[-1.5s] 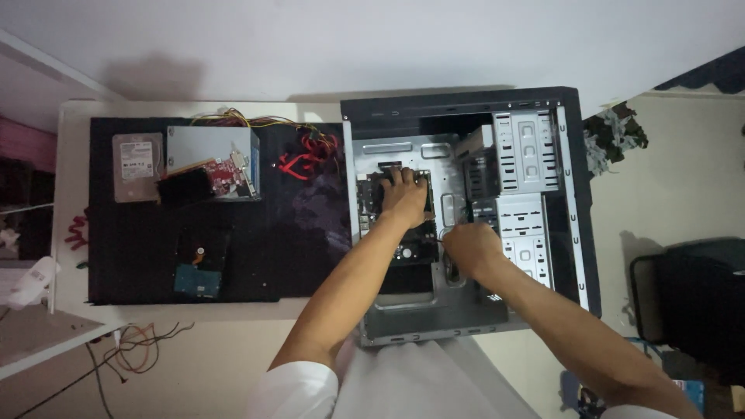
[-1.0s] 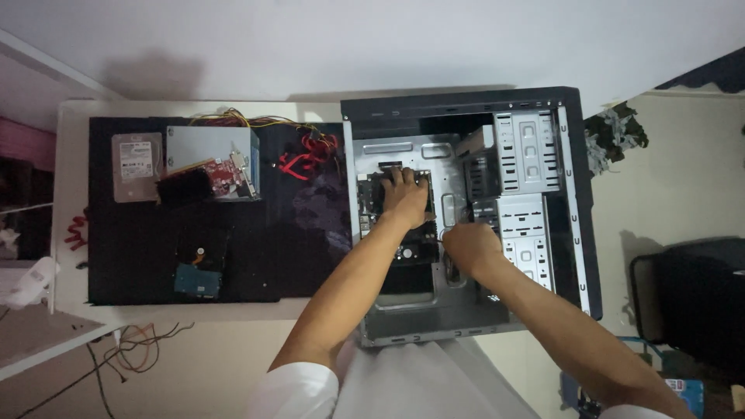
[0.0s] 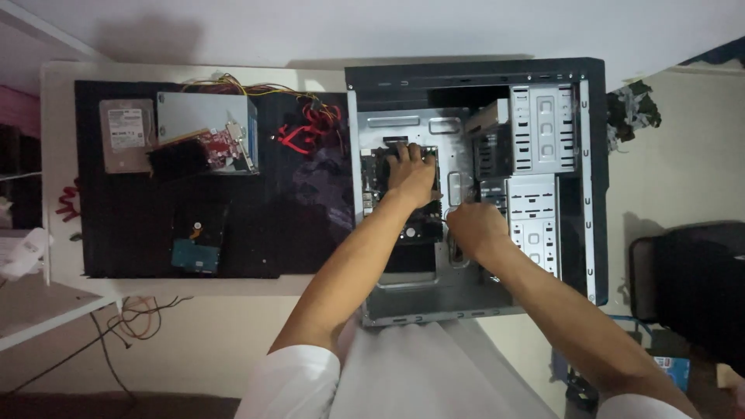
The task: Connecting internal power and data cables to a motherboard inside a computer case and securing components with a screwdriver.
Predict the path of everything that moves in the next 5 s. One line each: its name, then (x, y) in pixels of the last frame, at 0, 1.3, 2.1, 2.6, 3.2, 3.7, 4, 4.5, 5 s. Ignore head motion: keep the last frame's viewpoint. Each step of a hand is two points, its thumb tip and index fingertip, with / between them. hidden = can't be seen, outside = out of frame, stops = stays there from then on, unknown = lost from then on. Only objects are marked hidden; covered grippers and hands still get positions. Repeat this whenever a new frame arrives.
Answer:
black-handled screwdriver: (447, 220) (576, 257) (565, 256) (563, 260) stops
left hand: (437, 197)/(428, 161) (453, 235)/(453, 208) (223, 184)/(223, 176) (248, 228)/(244, 219) (243, 240)/(240, 230) (243, 254)/(234, 247) (248, 250)/(238, 243) (250, 236)/(239, 225) (251, 247)/(236, 238)
right hand: (472, 227)/(468, 238) (574, 263)/(555, 260) (561, 259)/(544, 267) (555, 263)/(547, 263) (551, 264)/(544, 262) stops

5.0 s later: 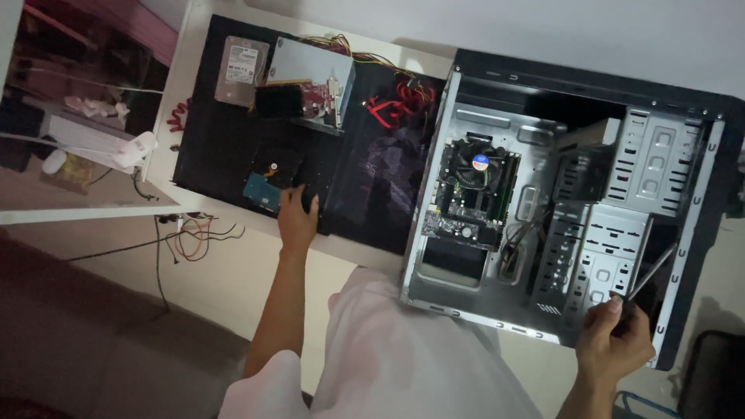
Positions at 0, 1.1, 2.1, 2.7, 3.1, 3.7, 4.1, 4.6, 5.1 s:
black-handled screwdriver: (631, 298) (629, 296) (629, 294) (631, 289) (628, 289) (611, 282) (568, 289) (554, 291) (548, 282)
small metal screw: hidden hidden hidden hidden hidden (410, 184) (516, 227) (512, 240) (501, 233)
left hand: (315, 196)/(303, 184) (324, 183)/(327, 184) (315, 198)/(308, 188) (317, 203)/(315, 199) (319, 199)/(312, 200) (408, 185)/(402, 183) (514, 230)/(513, 222) (504, 230)/(510, 229) (497, 225)/(500, 221)
right hand: (618, 297)/(610, 297) (615, 299)/(600, 304) (615, 298)/(603, 298) (616, 295)/(611, 294) (615, 298)/(608, 295) (596, 289)/(602, 288) (561, 300)/(569, 286) (552, 308)/(553, 289) (545, 297)/(548, 280)

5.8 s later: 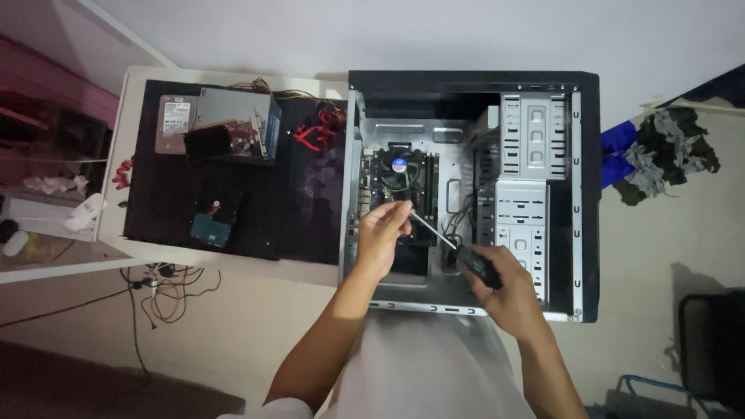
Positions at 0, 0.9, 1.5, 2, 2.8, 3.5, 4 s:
black-handled screwdriver: (456, 248) (486, 242) (466, 244) (465, 243) (456, 244) (453, 240) (448, 244)
left hand: (410, 208)/(409, 203) (424, 207)/(424, 200) (434, 239)/(438, 234) (435, 248)/(433, 246) (426, 247)/(424, 246) stops
right hand: (467, 275)/(471, 249) (508, 249)/(536, 236) (461, 252)/(477, 227) (457, 250)/(472, 226) (456, 255)/(460, 235) (468, 251)/(460, 231) (459, 253)/(457, 240)

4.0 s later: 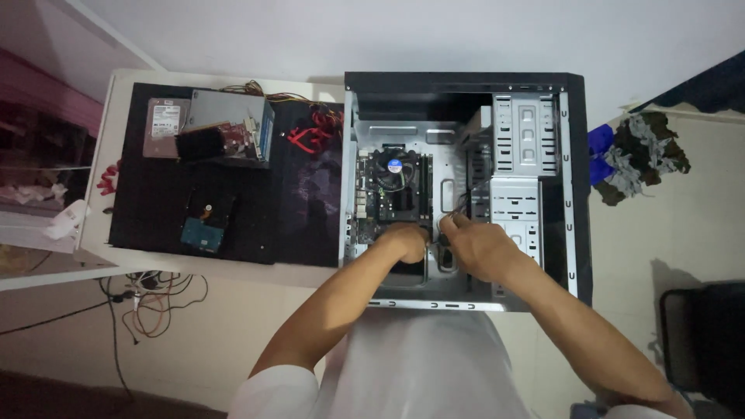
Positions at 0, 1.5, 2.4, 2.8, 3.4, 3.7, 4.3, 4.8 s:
left hand: (421, 247)/(420, 247) (420, 240)/(420, 233) (418, 245)/(419, 236) (423, 243)/(421, 238) (419, 242)/(422, 232) (420, 242)/(421, 231) (422, 214)/(408, 169) (420, 241)/(418, 173)

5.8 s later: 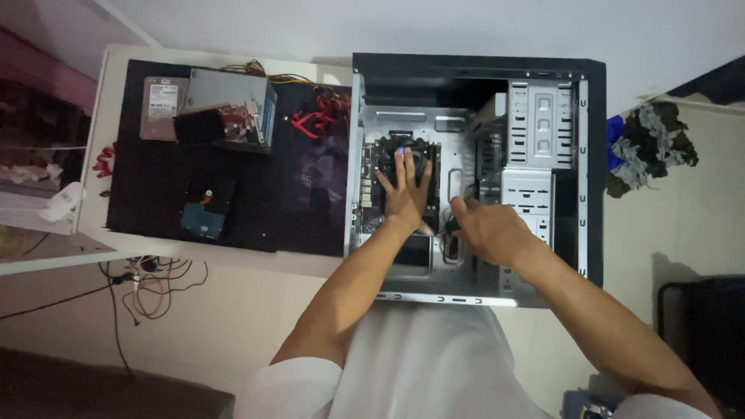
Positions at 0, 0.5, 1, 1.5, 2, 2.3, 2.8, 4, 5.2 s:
left hand: (429, 223)/(432, 162) (429, 228)/(428, 164) (428, 223)/(427, 221) (427, 220)/(426, 221) (425, 228)/(422, 226) (425, 225)/(423, 224) (424, 226)/(422, 224) (438, 257)/(432, 245) (421, 240)/(422, 238)
right hand: (459, 231)/(462, 214) (461, 230)/(464, 214) (463, 229)/(470, 218) (460, 234)/(467, 226) (460, 235)/(460, 230) (460, 240)/(460, 234) (465, 232)/(469, 216) (442, 231)/(450, 210) (458, 235)/(460, 218)

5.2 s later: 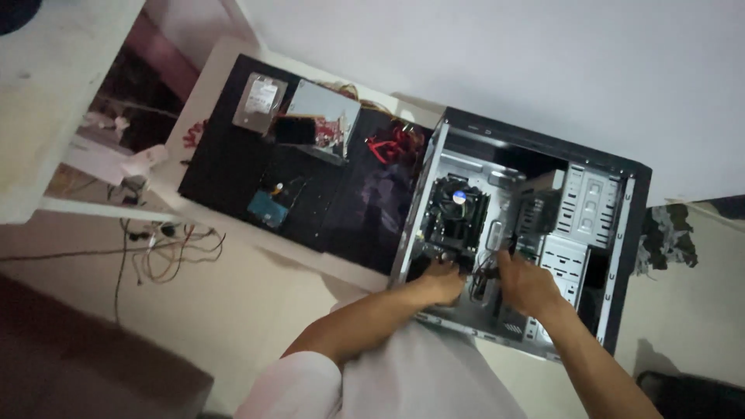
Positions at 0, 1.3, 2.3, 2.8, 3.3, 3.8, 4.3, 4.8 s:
left hand: (460, 275)/(462, 274) (473, 283)/(458, 273) (469, 279)/(457, 270) (468, 279)/(457, 273) (471, 277)/(463, 268) (471, 279)/(462, 272) (468, 291)/(460, 276) (467, 298)/(465, 264)

